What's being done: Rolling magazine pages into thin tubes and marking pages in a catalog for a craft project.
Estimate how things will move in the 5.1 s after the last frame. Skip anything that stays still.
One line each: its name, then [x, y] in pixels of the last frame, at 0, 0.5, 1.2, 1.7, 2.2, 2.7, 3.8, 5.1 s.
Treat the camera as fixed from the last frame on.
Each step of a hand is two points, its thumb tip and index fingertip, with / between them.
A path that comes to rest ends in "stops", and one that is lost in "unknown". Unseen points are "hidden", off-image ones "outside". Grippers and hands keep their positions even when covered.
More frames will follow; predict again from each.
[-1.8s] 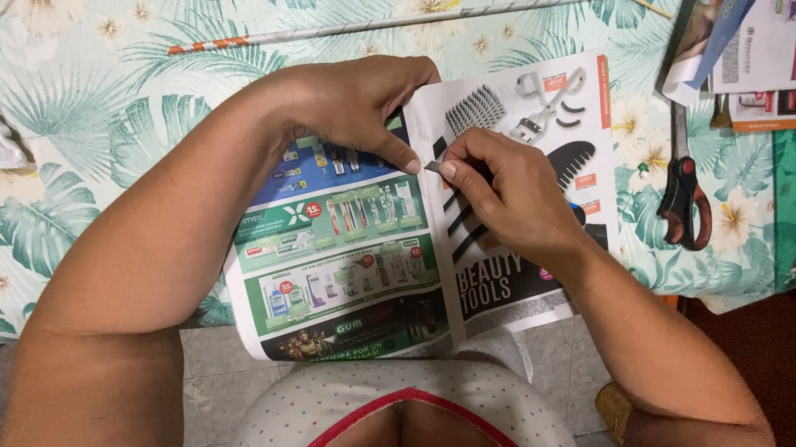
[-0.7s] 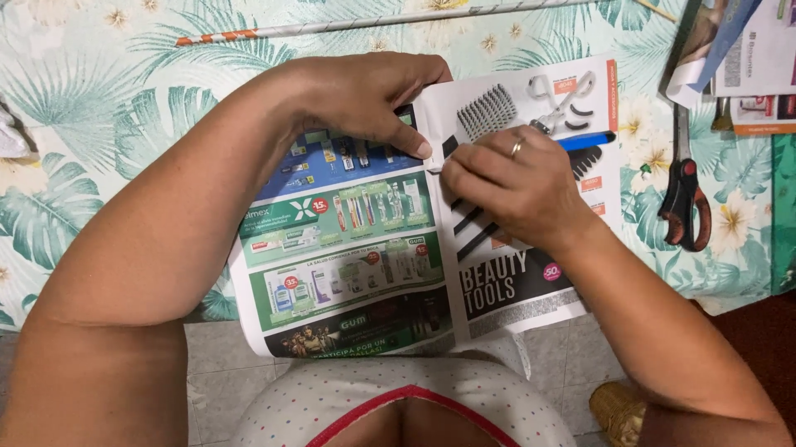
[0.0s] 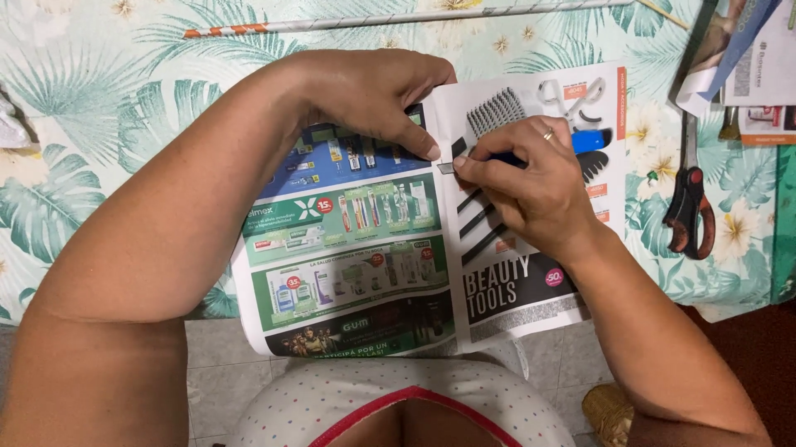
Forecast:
blue utility knife: [547, 147] [546, 139] [545, 140] [548, 138] [552, 129] [545, 111] [545, 140] [544, 143]
right hand: [469, 168]/[460, 170] [463, 166]/[459, 167] [465, 161]/[462, 168] [467, 161]/[468, 166] [464, 161]/[470, 157] [460, 152]/[471, 160] [465, 158]/[467, 164] [470, 160]/[468, 163]

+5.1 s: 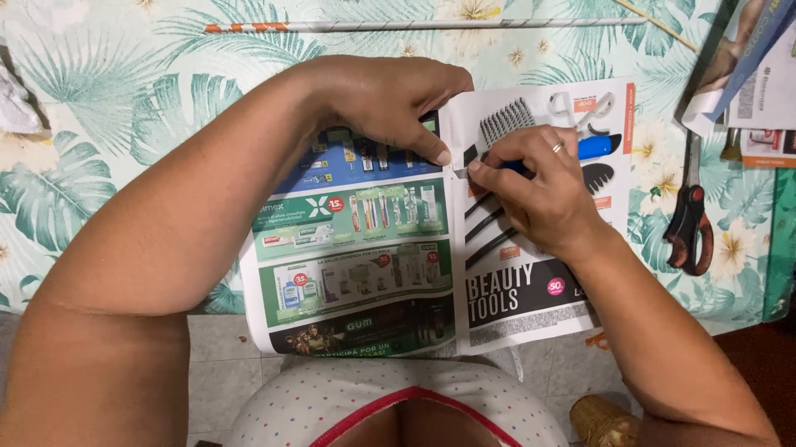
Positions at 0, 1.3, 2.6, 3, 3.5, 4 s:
blue utility knife: [553, 154] [545, 148] [558, 149] [556, 153] [569, 152] [624, 192]
left hand: [445, 162]/[455, 123] [448, 162]/[457, 124] [453, 156]/[437, 118] [453, 154]/[452, 123] [453, 152]/[436, 117] [455, 159]/[442, 121]
right hand: [479, 167]/[477, 170] [479, 158]/[471, 167] [463, 157]/[472, 163] [461, 154]/[474, 159] [458, 151]/[476, 154] [525, 132]/[530, 134]

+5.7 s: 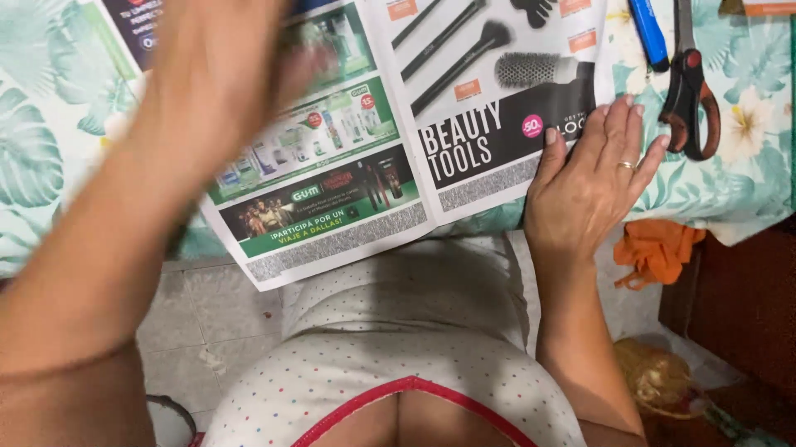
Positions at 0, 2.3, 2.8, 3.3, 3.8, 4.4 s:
store catalog: [400, 112] hidden outside outside stops
Beauty Tools catalog sheet: [400, 112] hidden hidden [284, 59] [339, 54] [362, 69]

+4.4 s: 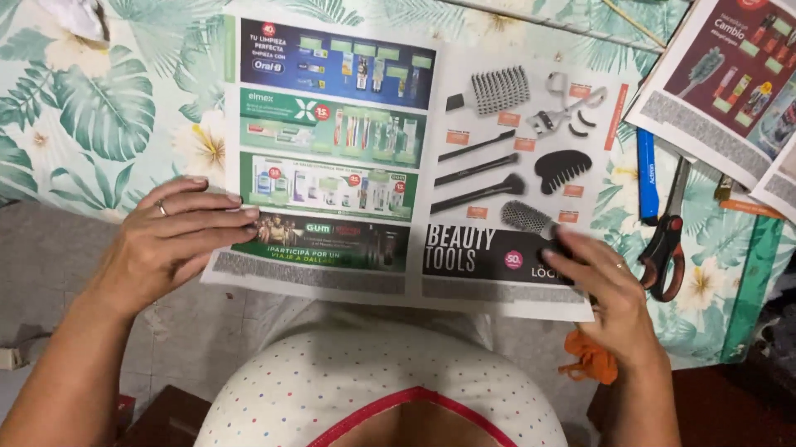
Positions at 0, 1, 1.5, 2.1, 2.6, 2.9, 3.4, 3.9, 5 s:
Beauty Tools catalog sheet: [420, 168] [424, 180] [431, 174] [426, 181] [436, 174] [434, 162] [429, 162] [422, 156] [417, 157]
left hand: [235, 245]/[252, 232] [233, 136]/[225, 149] [308, 132]/[322, 125] [424, 207]/[436, 158] [429, 207]/[433, 148] [348, 164]/[312, 85] [285, 107]/[228, 76] [245, 109]/[226, 114] [239, 122]/[226, 82]
right hand: [557, 334]/[552, 257] [580, 218]/[587, 236] [578, 217]/[588, 234] [581, 221]/[589, 240] [433, 197]/[438, 137] [426, 195]/[439, 138] [423, 199]/[432, 150] [416, 200]/[427, 146] [414, 203]/[430, 149]

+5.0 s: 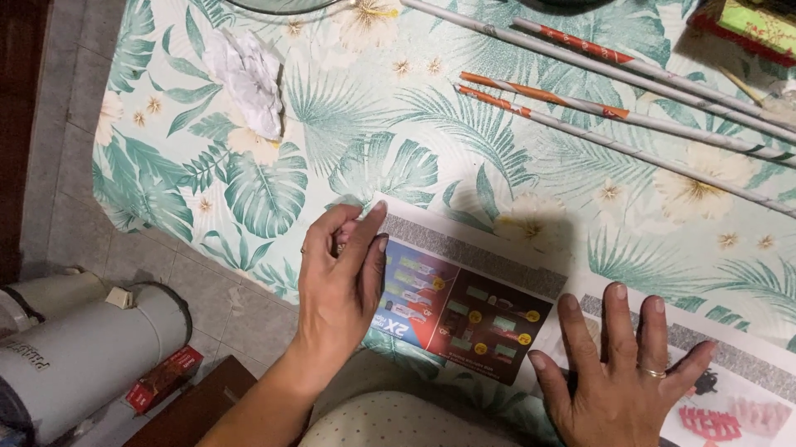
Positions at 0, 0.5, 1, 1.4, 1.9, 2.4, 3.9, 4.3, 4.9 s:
Beauty Tools catalog sheet: [560, 330] [561, 331] [574, 339] [584, 340] [582, 341] [583, 338] [574, 331] [572, 332] [583, 347]
left hand: [378, 242]/[379, 209] [381, 241]/[388, 210] [391, 242]/[399, 210] [399, 246]/[408, 213] [400, 246]/[408, 215] [409, 249]/[414, 217] [527, 321]/[564, 267] [528, 317]/[565, 269] [554, 333]/[578, 277]
right hand: [533, 354]/[567, 299] [536, 348]/[565, 300] [556, 335]/[592, 299] [573, 335]/[612, 302] [573, 335]/[626, 297] [578, 320]/[627, 285] [617, 328]/[674, 297] [641, 341]/[737, 308] [660, 391]/[764, 383]

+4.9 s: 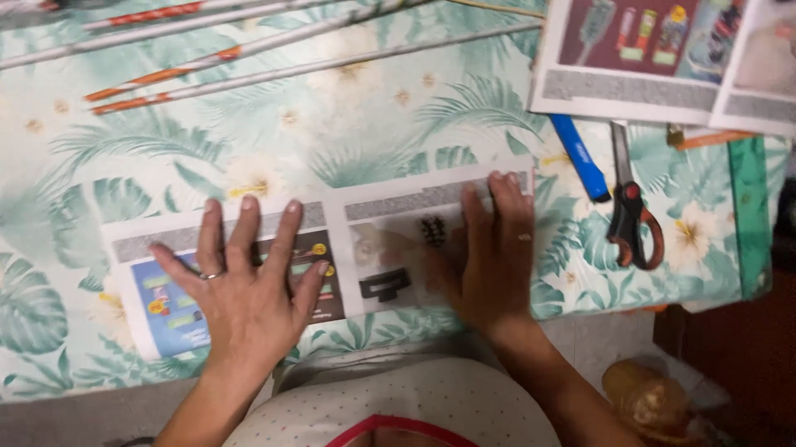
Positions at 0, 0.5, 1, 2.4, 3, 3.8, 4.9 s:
Beauty Tools catalog sheet: [341, 255] [349, 253] [348, 257] [349, 256] [341, 258] [351, 263] [308, 281]
left hand: [326, 258]/[298, 204] [326, 261]/[302, 207] [328, 264]/[301, 209] [324, 265]/[295, 210] [325, 268]/[287, 211] [334, 271]/[279, 212] [111, 305]/[123, 325]
right hand: [426, 246]/[467, 191] [441, 247]/[491, 190] [515, 251]/[533, 258] [514, 254]/[519, 204] [515, 258]/[521, 201] [504, 244]/[522, 211] [323, 299]/[290, 239]

